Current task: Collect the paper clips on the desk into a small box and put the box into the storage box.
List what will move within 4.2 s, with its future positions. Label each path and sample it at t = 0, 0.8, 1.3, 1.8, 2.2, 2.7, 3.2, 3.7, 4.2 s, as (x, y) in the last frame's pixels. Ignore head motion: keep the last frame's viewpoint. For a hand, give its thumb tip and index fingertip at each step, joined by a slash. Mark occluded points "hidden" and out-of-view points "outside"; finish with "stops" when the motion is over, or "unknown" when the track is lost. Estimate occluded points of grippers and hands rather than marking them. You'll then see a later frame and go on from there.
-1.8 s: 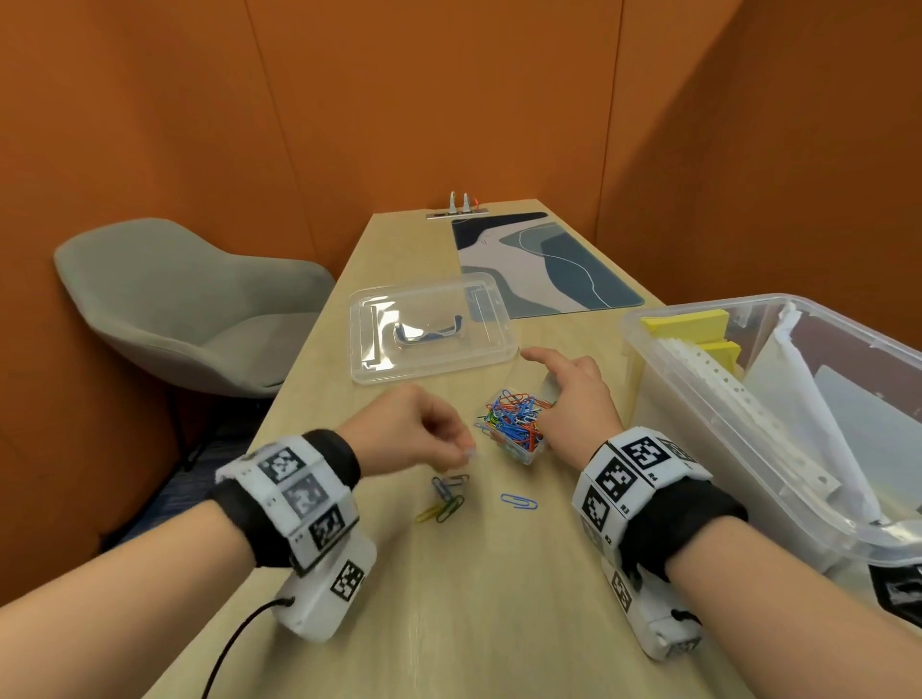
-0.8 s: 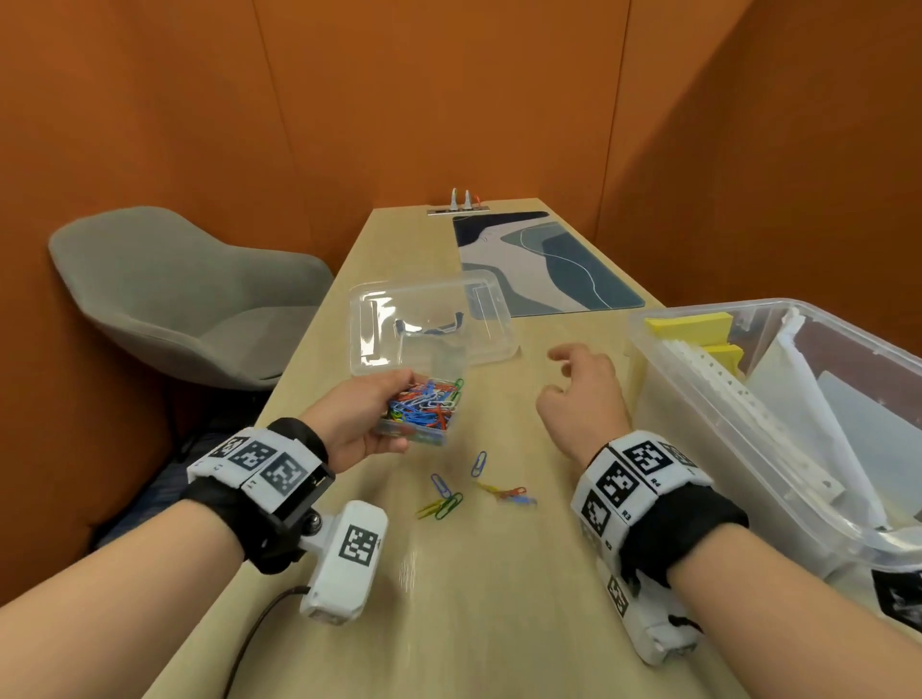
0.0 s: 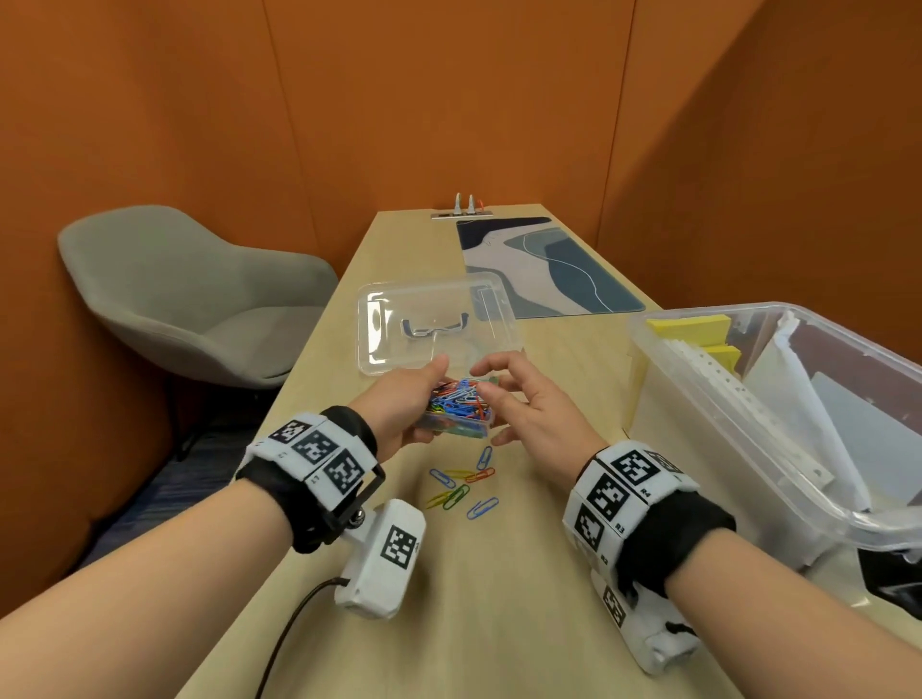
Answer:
small clear box of paper clips: (458, 406) (515, 397) (510, 409) (500, 411) stops
yellow paper clip: (435, 500) (435, 500) (435, 500) (435, 500) (435, 500) (435, 500) (440, 468) (479, 504) (446, 385)
blue paper clip: (483, 507) (490, 502) (464, 489) (464, 489) (464, 489) (464, 489) (464, 489) hidden hidden
blue paper clip: (484, 457) (480, 484) (484, 403) hidden hidden hidden hidden hidden hidden
red paper clip: (480, 474) (490, 492) (487, 408) hidden hidden hidden hidden hidden hidden
left hand: (444, 349)/(461, 388) (486, 512)/(507, 481) (477, 411)/(489, 404) (439, 507)/(436, 458) (444, 490)/(457, 477) (484, 372)/(494, 366) (427, 479)/(434, 471) (473, 506)/(473, 496) (435, 396)/(437, 397)
right hand: (475, 380)/(470, 374) (537, 378)/(531, 358) (537, 389)/(522, 371) (533, 397)/(515, 375) (537, 396)/(519, 374) (528, 399)/(508, 379) stops

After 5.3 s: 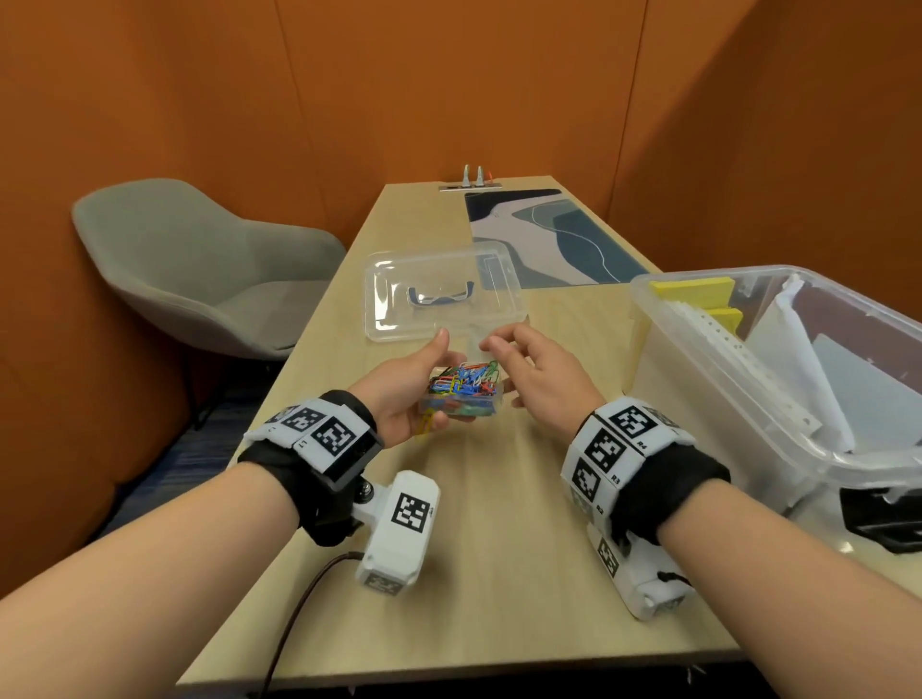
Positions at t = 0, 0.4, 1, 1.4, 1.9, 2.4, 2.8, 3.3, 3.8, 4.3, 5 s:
small clear box of paper clips: (462, 389) (448, 391) (424, 418) (427, 429) (436, 433) (421, 373) (399, 352) (423, 368) (485, 398) (470, 385) (456, 381)
blue paper clip: hidden hidden outside outside outside hidden hidden hidden hidden (576, 423) (566, 419)
left hand: (449, 326)/(469, 361) (434, 340)/(450, 373) (408, 361)/(426, 397) (409, 372)/(427, 410) (416, 376)/(437, 413) (405, 314)/(425, 351) (387, 294)/(405, 329) (412, 309)/(428, 344) (478, 324)/(501, 368) (452, 324)/(474, 361) (439, 317)/(461, 355)
right hand: (487, 336)/(480, 344) (530, 375)/(517, 382) outside outside outside (494, 471)/(475, 511) (393, 541)/(390, 509) (435, 522)/(451, 509) (463, 359)/(466, 359) (595, 458)/(597, 475) (565, 428)/(577, 422)

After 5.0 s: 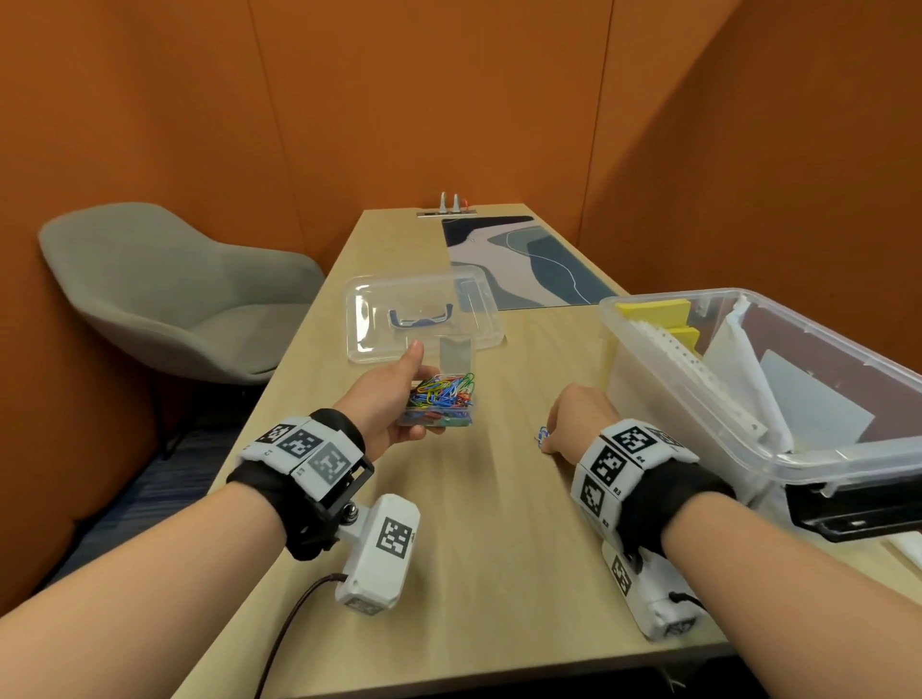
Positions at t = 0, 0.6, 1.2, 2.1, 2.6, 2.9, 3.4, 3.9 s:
small clear box of paper clips: (438, 399) (438, 401) (432, 403) (424, 403) (430, 403) (433, 411) (444, 400) (476, 369)
blue paper clip: (543, 434) hidden hidden (521, 436) (497, 444) hidden hidden hidden
white paper clip: hidden (517, 444) (506, 443) (511, 453) (503, 429) (497, 415) hidden hidden
left hand: (422, 339)/(443, 374) (419, 336)/(441, 376) (414, 331)/(435, 375) (405, 334)/(425, 376) (412, 334)/(431, 376) (416, 339)/(437, 381) (413, 328)/(448, 378) (449, 308)/(457, 332)
right hand: (543, 442)/(554, 437) (532, 433)/(534, 432) (521, 450)/(540, 433) (492, 422)/(521, 425) (504, 444)/(517, 440) (498, 416)/(505, 418) (442, 351)/(446, 356) (500, 316)/(453, 346)

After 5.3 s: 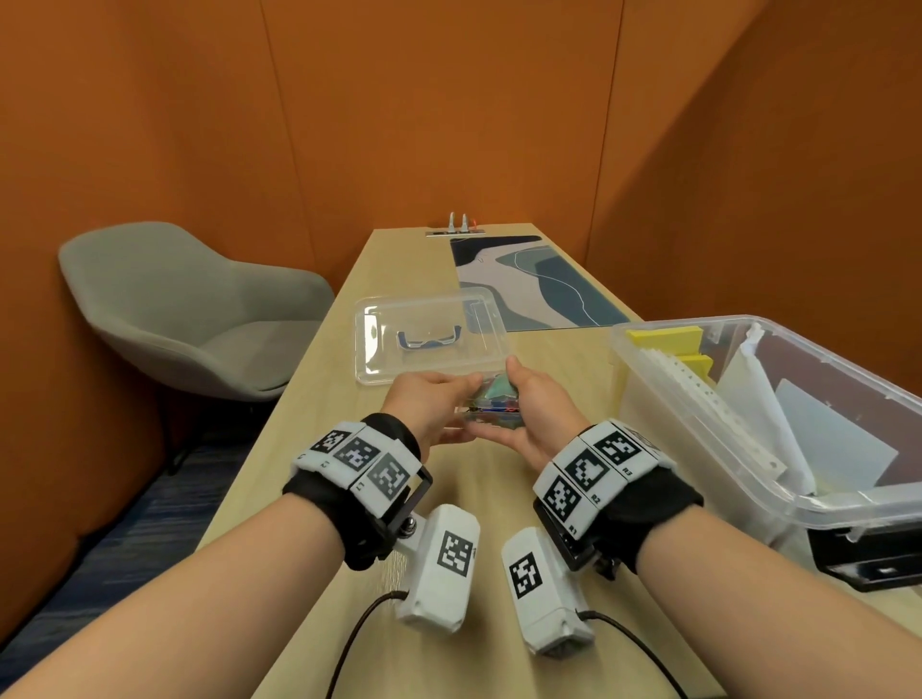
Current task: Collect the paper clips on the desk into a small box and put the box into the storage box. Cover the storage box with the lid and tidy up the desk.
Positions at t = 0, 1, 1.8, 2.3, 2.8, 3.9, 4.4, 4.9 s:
small clear box of paper clips: (494, 401) (497, 398) hidden hidden hidden (668, 411) stops

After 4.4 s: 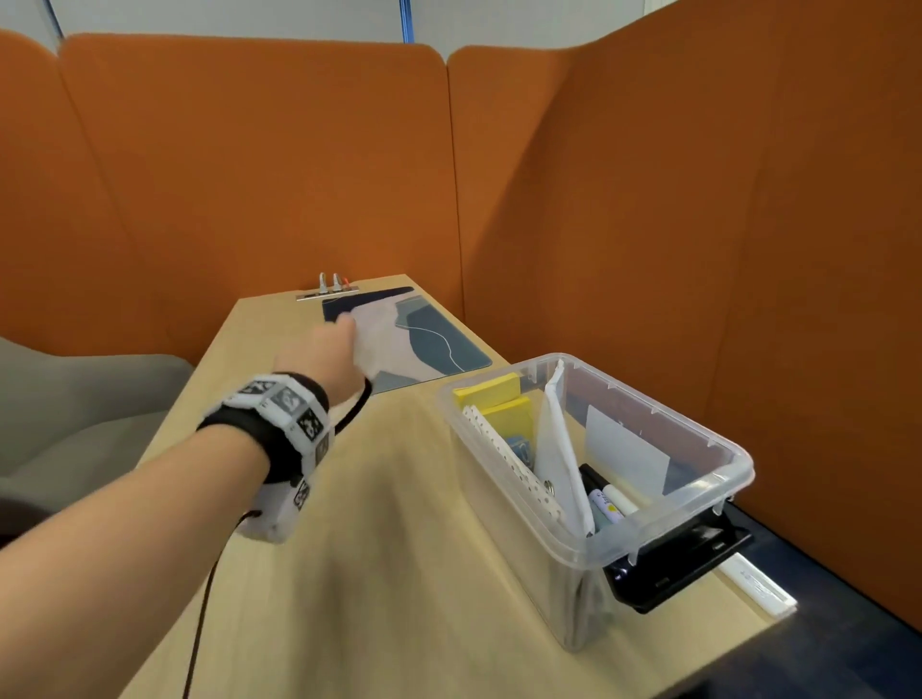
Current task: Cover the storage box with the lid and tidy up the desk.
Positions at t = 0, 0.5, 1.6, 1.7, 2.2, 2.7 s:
clear lid with black handle: hidden hidden (467, 431) (435, 422) (351, 427) (343, 431)
clear plastic storage box: (583, 490) (583, 490) (468, 518) (441, 503) (368, 500) (358, 507)

